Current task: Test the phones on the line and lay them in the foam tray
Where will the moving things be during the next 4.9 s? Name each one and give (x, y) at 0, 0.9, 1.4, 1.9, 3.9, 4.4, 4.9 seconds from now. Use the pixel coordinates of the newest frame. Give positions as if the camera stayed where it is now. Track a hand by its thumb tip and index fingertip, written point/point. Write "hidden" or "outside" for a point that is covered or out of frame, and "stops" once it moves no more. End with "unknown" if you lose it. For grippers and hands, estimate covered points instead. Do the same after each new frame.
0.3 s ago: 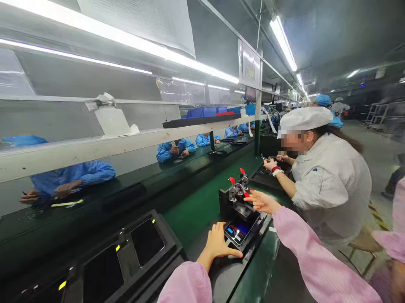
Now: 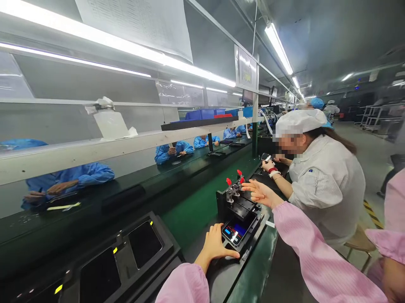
smartphone with lit test screen: (238, 229) (244, 221) stops
clear screen film with yellow tab: (267, 212) (289, 232) hidden hidden (268, 214) (284, 268) (261, 286)
black sliding phone holder: (239, 236) (245, 228) stops
red-handled toggle clamp: (240, 175) (240, 175) (240, 175) (245, 177) (244, 188) stops
left hand: (239, 258)/(224, 224) (247, 243)/(227, 215) (245, 245)/(227, 216) (244, 242)/(228, 216) (245, 243)/(231, 217) (246, 244)/(233, 219) (229, 259)/(218, 233)
right hand: (250, 180)/(244, 184) (270, 192)/(262, 194) (243, 168)/(239, 172) (246, 171)/(243, 176) (253, 188)/(251, 192) (278, 231)/(269, 234) (256, 251)/(250, 255)

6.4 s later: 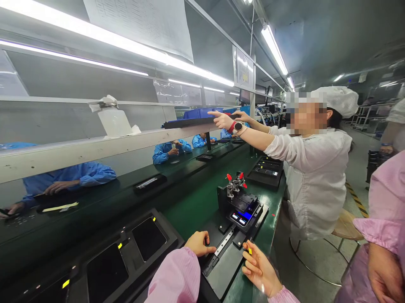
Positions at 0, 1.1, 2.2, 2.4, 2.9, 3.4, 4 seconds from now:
smartphone with lit test screen: (244, 214) (244, 214) (244, 214) (244, 214) (243, 216) (235, 227) (230, 234)
clear screen film with yellow tab: (257, 275) (257, 275) (257, 200) (262, 206) (284, 232) (308, 261) (290, 272)
black sliding phone holder: (245, 221) (245, 221) (245, 221) (245, 221) (244, 222) (237, 233) (232, 241)
red-handled toggle clamp: (243, 184) (243, 184) (244, 183) (245, 174) stops
left hand: (215, 249)/(209, 245) (215, 248)/(209, 244) (215, 251)/(208, 245) (215, 250)/(208, 245) (243, 238)/(227, 214) (241, 250)/(222, 217) (234, 261)/(213, 224)
right hand: (249, 242)/(246, 247) (250, 241)/(246, 247) (245, 178)/(243, 183) (246, 169)/(243, 176) (270, 193)/(262, 201) (296, 238)/(287, 244) (279, 246)/(271, 252)

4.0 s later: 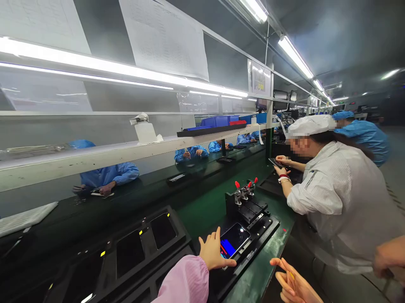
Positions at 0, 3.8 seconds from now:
smartphone with lit test screen: (233, 240) outside
left hand: (235, 267)/(219, 227) outside

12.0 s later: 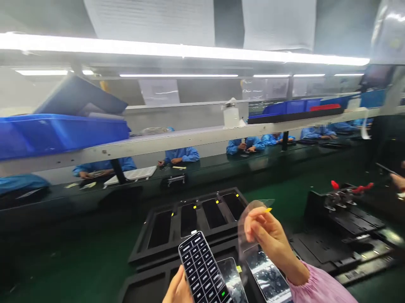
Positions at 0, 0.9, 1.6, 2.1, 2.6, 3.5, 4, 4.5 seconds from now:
smartphone with lit test screen: (204, 274) (205, 280) stops
clear screen film with yellow tab: (254, 229) (204, 276) (205, 278) (205, 279) (204, 281) stops
right hand: (253, 222)/(250, 218) (206, 260)/(206, 250) (205, 261)/(205, 250) (205, 263)/(204, 251) (205, 265)/(204, 250) (208, 266)/(204, 256) (210, 267)/(208, 252) (212, 275)/(203, 263)

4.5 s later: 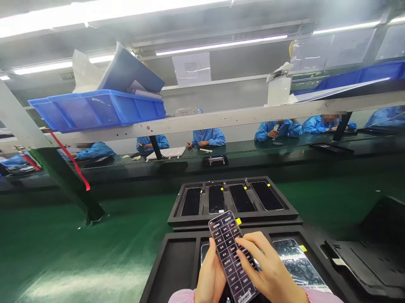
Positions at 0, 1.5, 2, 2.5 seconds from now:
smartphone with lit test screen: (234, 258) hidden (177, 288) (174, 294)
clear screen film with yellow tab: (234, 258) hidden (177, 288) (174, 294)
right hand: (244, 255)/(237, 242) (307, 278)/(302, 267) (297, 285)/(299, 262) (296, 276)/(304, 259)

